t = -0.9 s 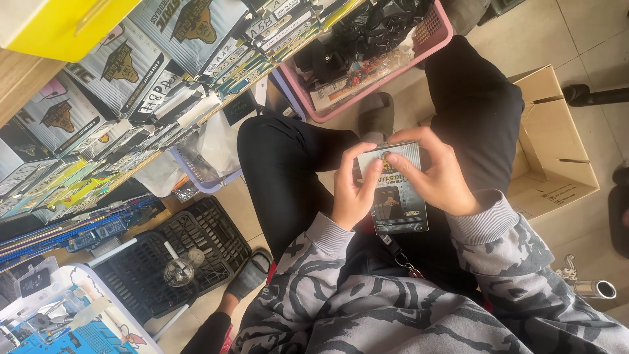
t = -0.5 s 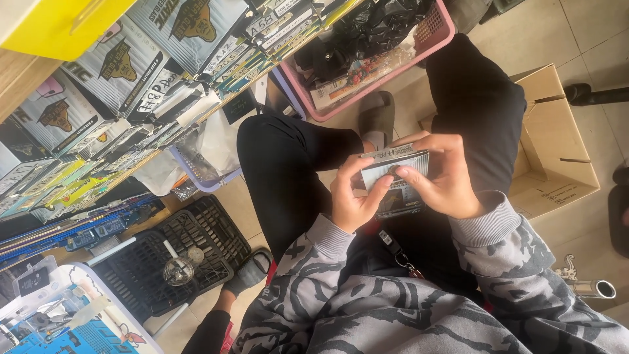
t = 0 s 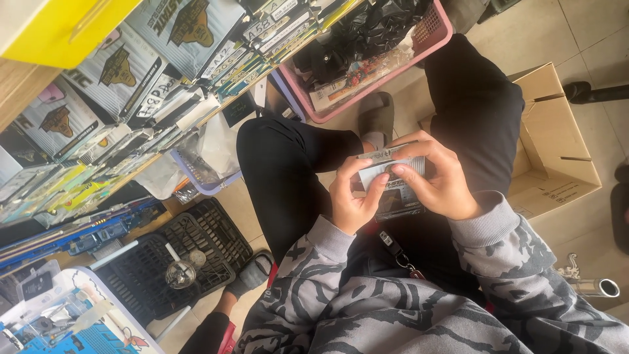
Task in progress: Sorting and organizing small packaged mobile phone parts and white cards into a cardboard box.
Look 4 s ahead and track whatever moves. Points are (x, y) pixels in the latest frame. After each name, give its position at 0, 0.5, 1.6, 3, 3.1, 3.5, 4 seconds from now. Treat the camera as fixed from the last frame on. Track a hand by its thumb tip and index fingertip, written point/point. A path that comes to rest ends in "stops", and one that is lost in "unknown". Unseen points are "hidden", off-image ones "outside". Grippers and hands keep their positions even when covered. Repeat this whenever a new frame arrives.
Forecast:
silver and black screen protector package: (392, 184) (382, 167) (496, 162) hidden hidden hidden hidden
left hand: (386, 176)/(369, 162) (349, 156)/(326, 143) (488, 203)/(506, 181) (418, 280)/(426, 268) (352, 276)/(363, 270) (139, 257)/(148, 240) (25, 226)/(78, 209)
right hand: (394, 167)/(393, 158) (423, 192)/(420, 150) (524, 151)/(523, 160) (514, 161)/(506, 160) (472, 178)/(456, 175) (406, 188)/(405, 165) (431, 150)/(431, 135)

